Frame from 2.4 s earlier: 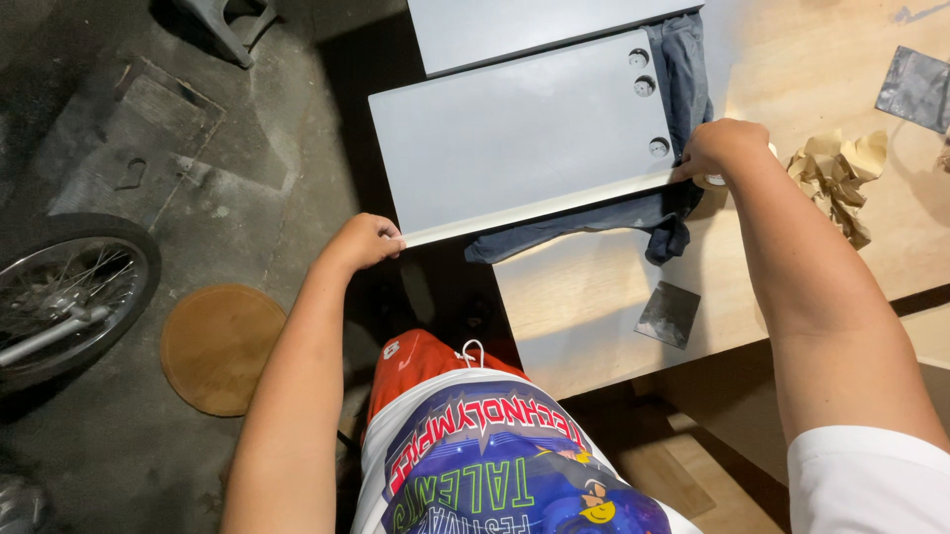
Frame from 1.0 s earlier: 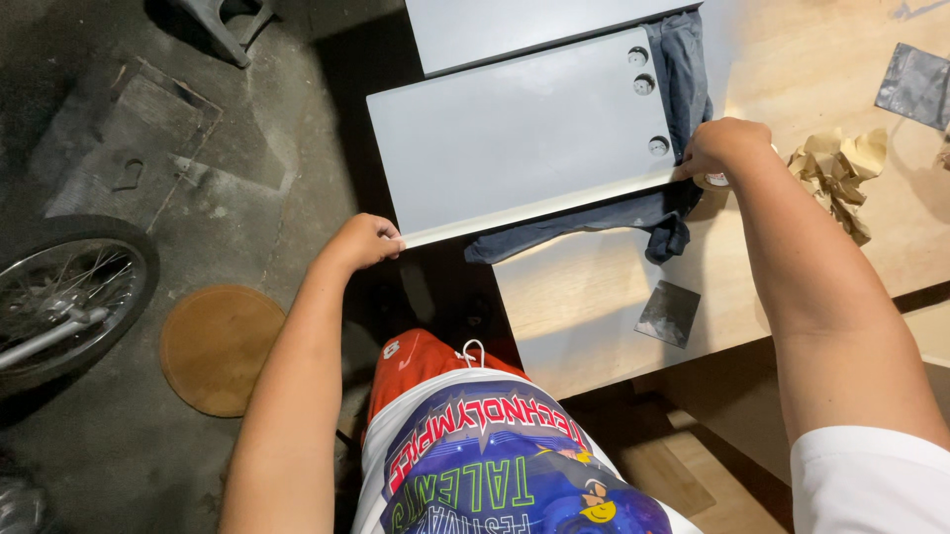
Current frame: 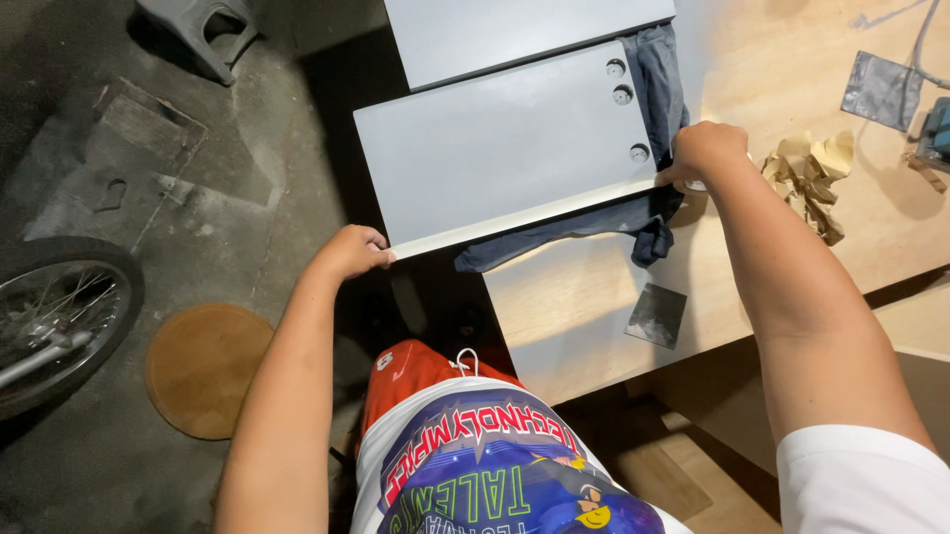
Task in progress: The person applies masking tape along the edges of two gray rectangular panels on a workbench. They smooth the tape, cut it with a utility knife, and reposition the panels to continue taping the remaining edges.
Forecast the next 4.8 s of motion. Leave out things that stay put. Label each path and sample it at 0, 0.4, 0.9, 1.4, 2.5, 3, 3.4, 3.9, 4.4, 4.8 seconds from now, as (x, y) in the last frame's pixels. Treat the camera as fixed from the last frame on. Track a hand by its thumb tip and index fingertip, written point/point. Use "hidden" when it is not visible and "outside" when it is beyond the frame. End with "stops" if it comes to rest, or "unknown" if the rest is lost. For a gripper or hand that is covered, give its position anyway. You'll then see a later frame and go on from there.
roll of masking tape: (701, 181) (702, 181) (699, 183) (697, 184) (739, 170) (728, 176) (740, 174) (729, 170) (717, 165) (707, 161)
long strip of masking tape: (525, 218) (524, 217) (521, 217) (517, 216) (547, 205) stops
left hand: (392, 258)/(388, 254) (394, 260)/(388, 244) (386, 260)/(378, 242) (441, 300)/(433, 270) (545, 267)/(519, 213) (619, 245)/(615, 190) (640, 236)/(644, 179) (641, 238)/(658, 181) (645, 236)/(664, 179) (653, 181)/(693, 136)
right hand: (658, 178)/(684, 162) (660, 178)/(682, 161) (654, 183)/(685, 170) (649, 178)/(678, 160) (654, 175)/(676, 158) (655, 180)/(674, 165) (657, 173)/(679, 163) (678, 175)/(687, 167) (671, 183)/(686, 162) (680, 181)/(721, 138)

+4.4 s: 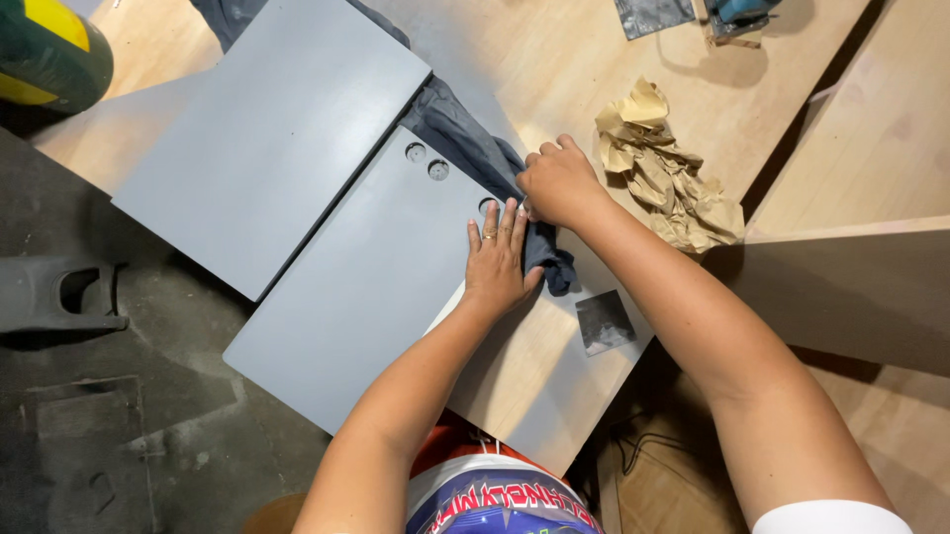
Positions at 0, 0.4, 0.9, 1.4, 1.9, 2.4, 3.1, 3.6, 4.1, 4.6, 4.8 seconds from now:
roll of masking tape: (553, 185) (541, 190) (544, 188) (551, 190) (546, 187) (543, 186) (492, 154) (415, 256) (410, 297) (415, 310) (414, 312)
dark square scraper: (604, 322) (604, 322) (598, 331) (608, 352) (524, 246) (554, 246) (591, 246) stops
left hand: (541, 271)/(521, 213) (514, 219)/(517, 164) (525, 219)/(531, 204) (530, 212)/(536, 202) (525, 214)/(531, 200) (524, 211)/(530, 202) (492, 196)/(490, 178) (432, 292)/(426, 274) (428, 326)/(421, 306) (431, 338)/(426, 319) (429, 342)/(425, 323)
right hand: (529, 210)/(529, 184) (531, 219)/(538, 164) (584, 319)/(589, 284) (601, 343)/(614, 317) (524, 267)/(513, 251) (504, 235)/(503, 235) (596, 245)/(636, 224) (524, 216)/(512, 199) (525, 221)/(518, 211) (524, 213)/(515, 203) (520, 212)/(515, 204)

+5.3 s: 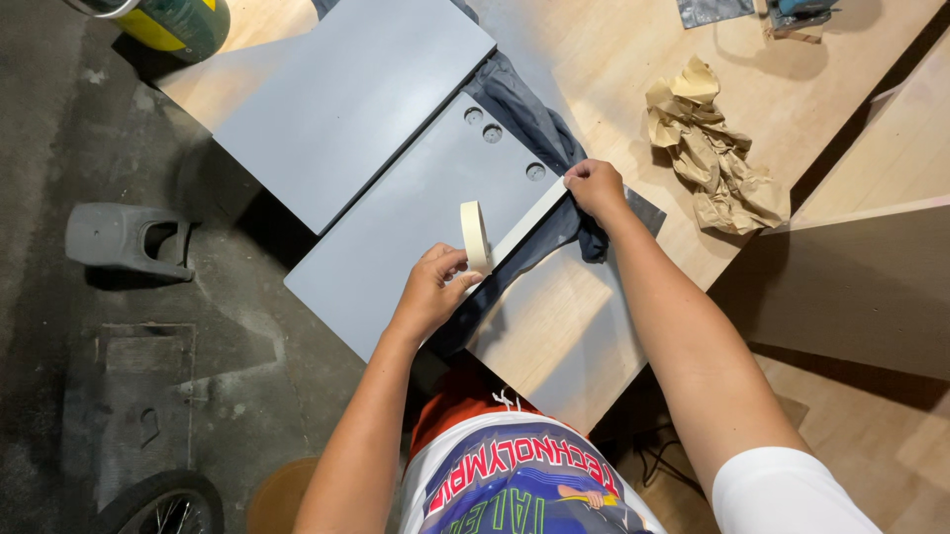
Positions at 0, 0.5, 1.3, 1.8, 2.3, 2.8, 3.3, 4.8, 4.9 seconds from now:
roll of masking tape: (475, 237) (479, 239) (491, 237) (561, 255) (572, 267) (586, 282) stops
yellow utility knife: outside outside outside outside outside outside outside (648, 255) (639, 260)
left hand: (482, 277)/(480, 259) (486, 278)/(484, 260) (496, 274)/(495, 256) (548, 275)/(556, 265) (545, 298)/(543, 284) (391, 173)/(390, 168) (322, 68)/(312, 46) (562, 254)/(562, 242) (570, 259)/(571, 247)
right hand: (570, 179)/(569, 176) (569, 182)/(569, 180) (575, 194)/(579, 160) (579, 229)/(570, 218) (587, 236)/(590, 225) (412, 92)/(405, 77) outside (657, 278)/(665, 273) (635, 281)/(646, 269)

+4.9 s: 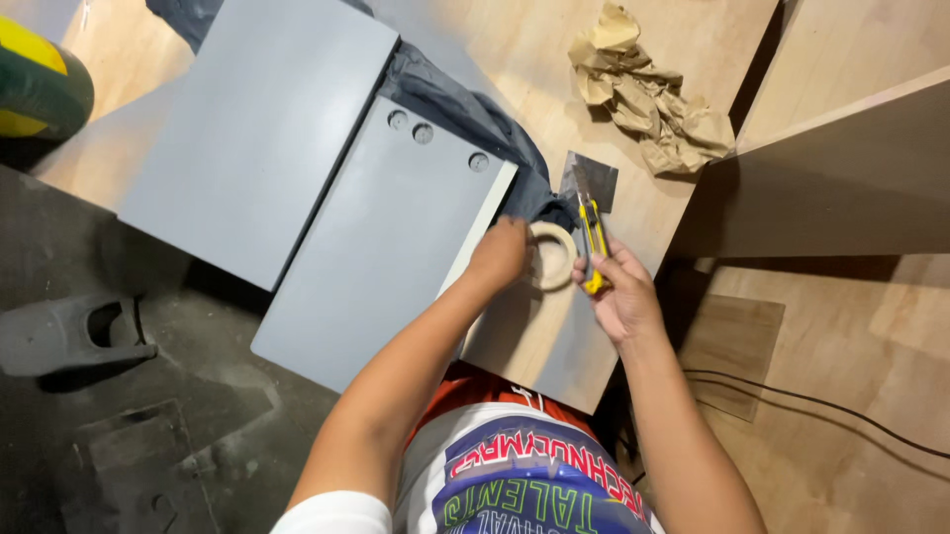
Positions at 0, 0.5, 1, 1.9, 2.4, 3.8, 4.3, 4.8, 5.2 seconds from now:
yellow utility knife: (591, 231) (528, 194) (522, 184) (522, 180) (520, 177) (536, 187) (590, 194) (602, 267) (597, 272)
left hand: (524, 244)/(522, 231) (495, 145)/(496, 142) (511, 166)/(513, 164) (510, 164)/(511, 166) (509, 164)/(510, 166) (511, 161)/(511, 164) (526, 129)/(509, 132) (544, 270)/(535, 264) (568, 322)/(563, 320)
right hand: (593, 253)/(600, 236) (563, 245)/(546, 201) (552, 235)/(537, 199) (555, 222)/(539, 190) (553, 215)/(537, 186) (569, 225)/(552, 192) (605, 226)/(603, 196) (609, 284)/(615, 264) (603, 296)/(617, 271)

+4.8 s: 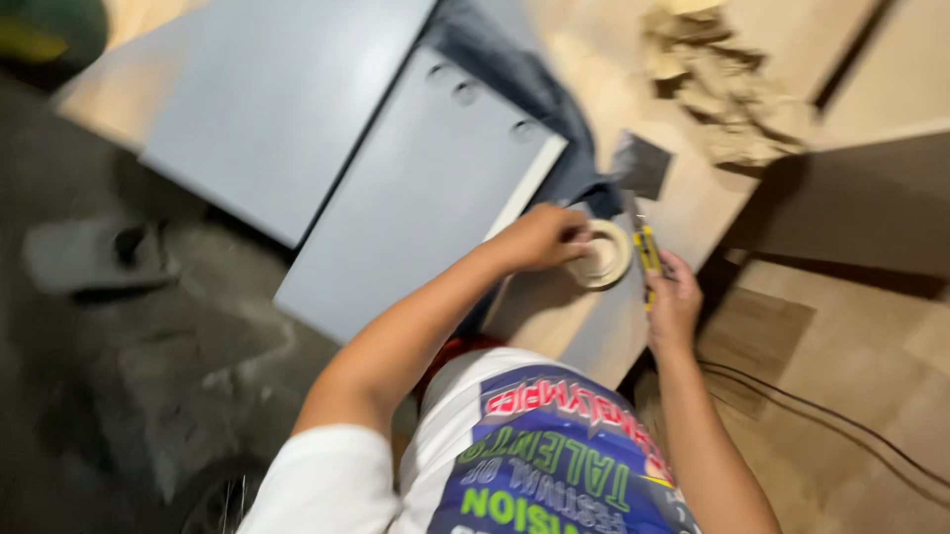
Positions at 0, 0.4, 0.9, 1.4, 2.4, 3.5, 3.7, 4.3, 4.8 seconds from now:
small scrap of masking tape: hidden hidden hidden hidden (506, 314) (529, 348) (564, 344) (620, 343) (621, 343)
left hand: (589, 249)/(580, 242) (605, 306)/(600, 303) (594, 302)/(604, 295) (554, 309)/(560, 303) (513, 332)/(512, 325) (527, 352)/(534, 335) (555, 346)/(555, 333) (575, 355)/(567, 343) (506, 372)/(501, 360)
right hand: (651, 270)/(661, 249) (643, 281)/(663, 258) outside outside (514, 327)/(497, 319) (526, 344)/(524, 344) (572, 335)/(569, 335) (622, 345)/(645, 350) (620, 322)/(632, 327)

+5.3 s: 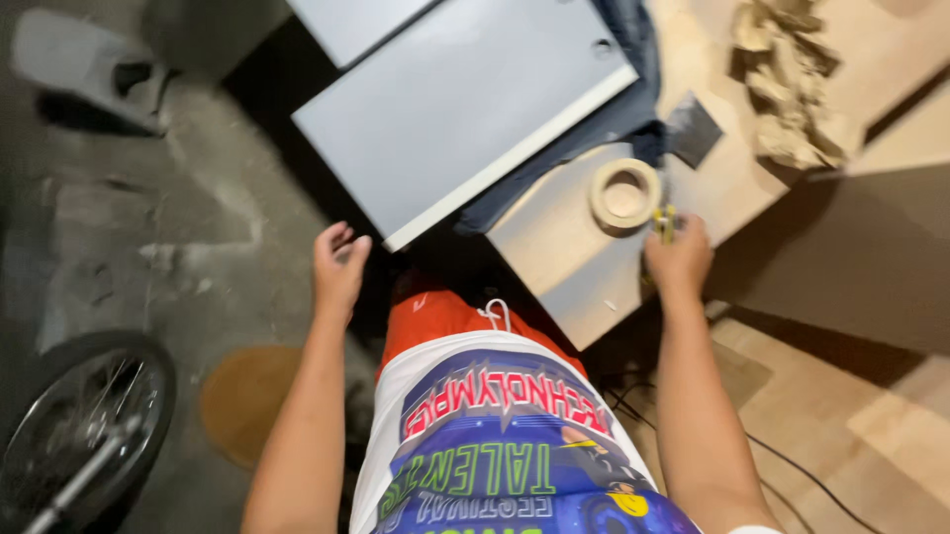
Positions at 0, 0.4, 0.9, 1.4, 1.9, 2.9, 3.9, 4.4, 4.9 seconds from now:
yellow utility knife: (667, 223) (593, 238) (380, 260) (372, 261) (374, 257) (366, 259) (563, 267) (542, 268) (542, 268)
short strip of masking tape: hidden hidden (399, 249) (398, 248) (395, 249) (390, 249) (363, 266) (347, 275) (309, 237)
left hand: (366, 239)/(345, 228) (391, 257)/(391, 234) (397, 253)/(399, 250) (394, 256)/(399, 253) (387, 255)/(395, 254) (383, 257)/(391, 256) (394, 251)/(382, 263) (341, 289)/(364, 263) (269, 210)/(285, 177)
right hand: (656, 234)/(678, 217) (576, 258)/(592, 234) (394, 295)/(392, 257) (387, 290)/(389, 257) (391, 283)/(394, 256) (385, 285)/(391, 258) (563, 280)/(578, 269) (498, 265)/(511, 248) (333, 304)/(337, 281)

